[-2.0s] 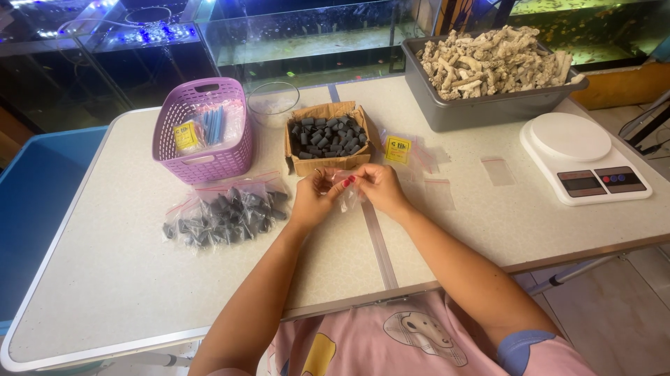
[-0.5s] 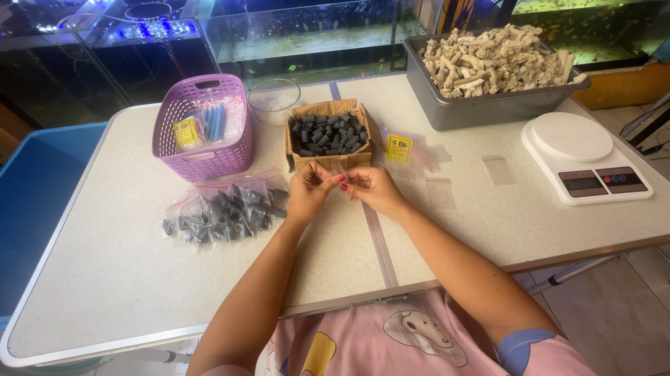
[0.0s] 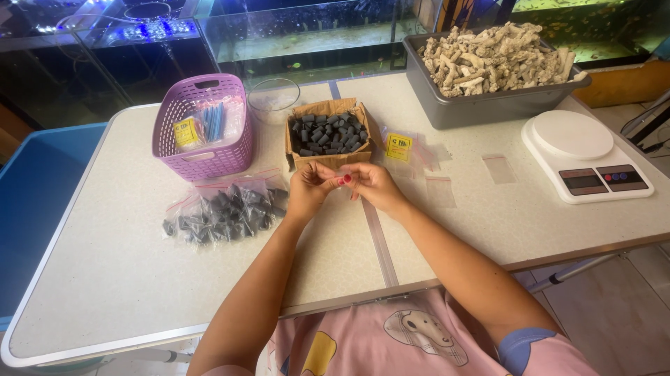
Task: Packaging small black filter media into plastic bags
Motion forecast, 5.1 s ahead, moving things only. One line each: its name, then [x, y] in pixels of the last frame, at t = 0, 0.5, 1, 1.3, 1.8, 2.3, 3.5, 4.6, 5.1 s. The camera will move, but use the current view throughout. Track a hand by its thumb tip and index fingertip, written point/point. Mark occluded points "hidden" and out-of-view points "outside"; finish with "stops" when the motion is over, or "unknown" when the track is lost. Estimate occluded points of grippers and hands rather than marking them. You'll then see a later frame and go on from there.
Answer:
small clear zip bag: [342, 181] [340, 179] [344, 174] [337, 170] [342, 174] [350, 165] [341, 184] stops
left hand: [348, 179]/[336, 173] [352, 186]/[332, 175] [349, 181]/[344, 178] [341, 175]/[337, 176] [341, 177]/[339, 177] [354, 182]/[345, 173] [340, 171]/[343, 171] [354, 187]/[345, 180] [358, 198]/[349, 171]
right hand: [341, 179]/[339, 170] [347, 174]/[338, 175] [350, 166]/[355, 173] [347, 168]/[344, 162] [344, 178]/[342, 173] [348, 174]/[354, 173] [346, 172]/[346, 170] [351, 179]/[351, 176] [350, 178]/[354, 169]

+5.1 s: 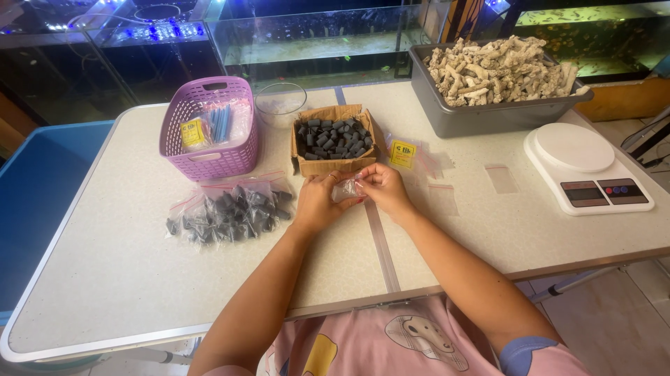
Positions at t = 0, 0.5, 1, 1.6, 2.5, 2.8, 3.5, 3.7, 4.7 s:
black filter media pellet: hidden hidden hidden hidden [350, 135] [358, 123] [367, 163] [367, 169] hidden
right hand: [353, 182]/[358, 174] [356, 183]/[355, 172] [356, 187]/[352, 171] [360, 145]/[357, 144] [352, 146]/[350, 133] [350, 133]/[365, 116] [368, 160]/[371, 144] [364, 163]/[369, 150] [354, 175]/[358, 170]

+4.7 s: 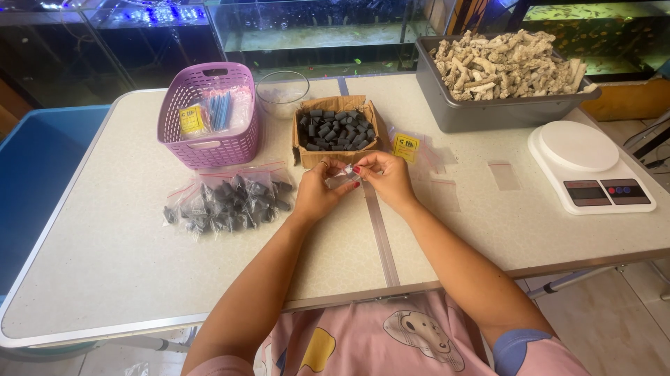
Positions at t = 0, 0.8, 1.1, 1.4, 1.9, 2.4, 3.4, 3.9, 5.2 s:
left hand: [357, 185]/[346, 168] [356, 187]/[347, 172] [363, 185]/[349, 166] [356, 180]/[353, 177] [346, 173]/[341, 173] [349, 177]/[340, 173] [342, 168]/[339, 169] stops
right hand: [353, 167]/[357, 162] [345, 172]/[344, 172] [352, 169]/[352, 172] [359, 161]/[355, 162] [361, 164]/[364, 164] [364, 162]/[370, 140] [355, 169]/[355, 168] stops

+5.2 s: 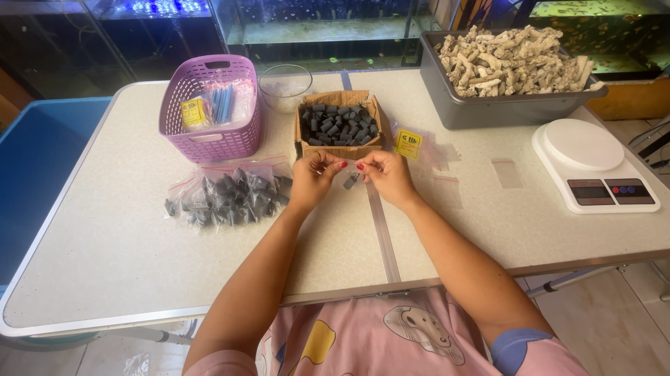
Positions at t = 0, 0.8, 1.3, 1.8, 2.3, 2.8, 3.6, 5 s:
small clear zip bag: hidden hidden hidden [439, 163] [439, 154] [439, 128] [352, 162] [358, 167]
left hand: [346, 163]/[344, 163] [224, 160]/[219, 159] [278, 171]/[253, 166] [272, 170]/[250, 168] [285, 152]/[272, 142] [318, 143]/[315, 142] [354, 168]/[346, 177] [356, 176]/[346, 178]
right hand: [358, 164]/[356, 165] [364, 164]/[360, 159] [370, 166]/[365, 160] [439, 158]/[443, 152] [438, 153]/[439, 147] [435, 120]/[436, 129] [357, 164]/[357, 165] [360, 167]/[359, 171]

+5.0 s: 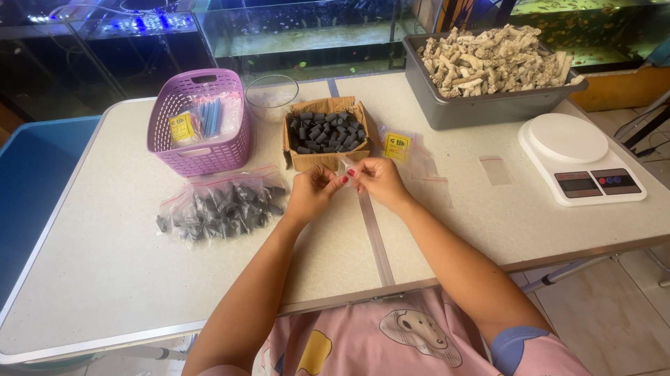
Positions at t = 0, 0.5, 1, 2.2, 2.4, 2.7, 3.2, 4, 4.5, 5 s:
small clear zip bag: [348, 171] [340, 172] [346, 181] [348, 178] [345, 178] [346, 181] [347, 181] [342, 187] [344, 193] [356, 188]
left hand: [346, 180]/[337, 183] [336, 169]/[332, 178] [340, 175]/[336, 179] [341, 171]/[337, 171] [338, 171]/[335, 170] [338, 171]/[337, 171] [339, 170]/[336, 168] [340, 172]/[326, 175] [351, 185]/[332, 183] [355, 183]/[345, 177]
right hand: [350, 172]/[350, 176] [337, 178]/[337, 174] [348, 166]/[344, 168] [339, 181]/[346, 185] [333, 187]/[339, 188] [335, 191]/[339, 188] [343, 175]/[347, 176] [338, 176]/[336, 172] [339, 172]/[336, 173] [346, 164]/[350, 171]

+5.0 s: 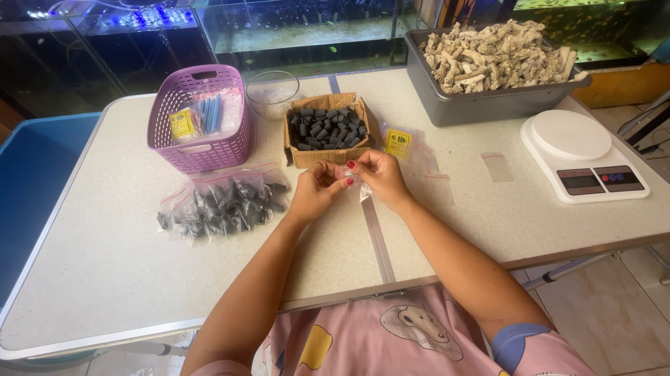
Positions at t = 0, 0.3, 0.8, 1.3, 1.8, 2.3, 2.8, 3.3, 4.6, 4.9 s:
small clear zip bag: [358, 185] [347, 178] [341, 168] [345, 169] [341, 168] [344, 169] [350, 162] [347, 169] [345, 172] [346, 167]
left hand: [357, 180]/[346, 174] [359, 186]/[347, 181] [339, 167]/[341, 166] [351, 178]/[345, 176] [339, 170]/[339, 175] [345, 176]/[337, 177] [347, 177]/[342, 177] [339, 174]/[340, 177] [349, 171]/[341, 170] [349, 172]/[340, 168]
right hand: [347, 161]/[352, 168] [346, 163]/[354, 168] [341, 169]/[347, 156] [351, 161]/[349, 161] [346, 164]/[348, 159] [341, 176]/[341, 176] [350, 167]/[354, 176] [349, 170]/[345, 171] [343, 172]/[345, 177] [348, 167]/[347, 181]

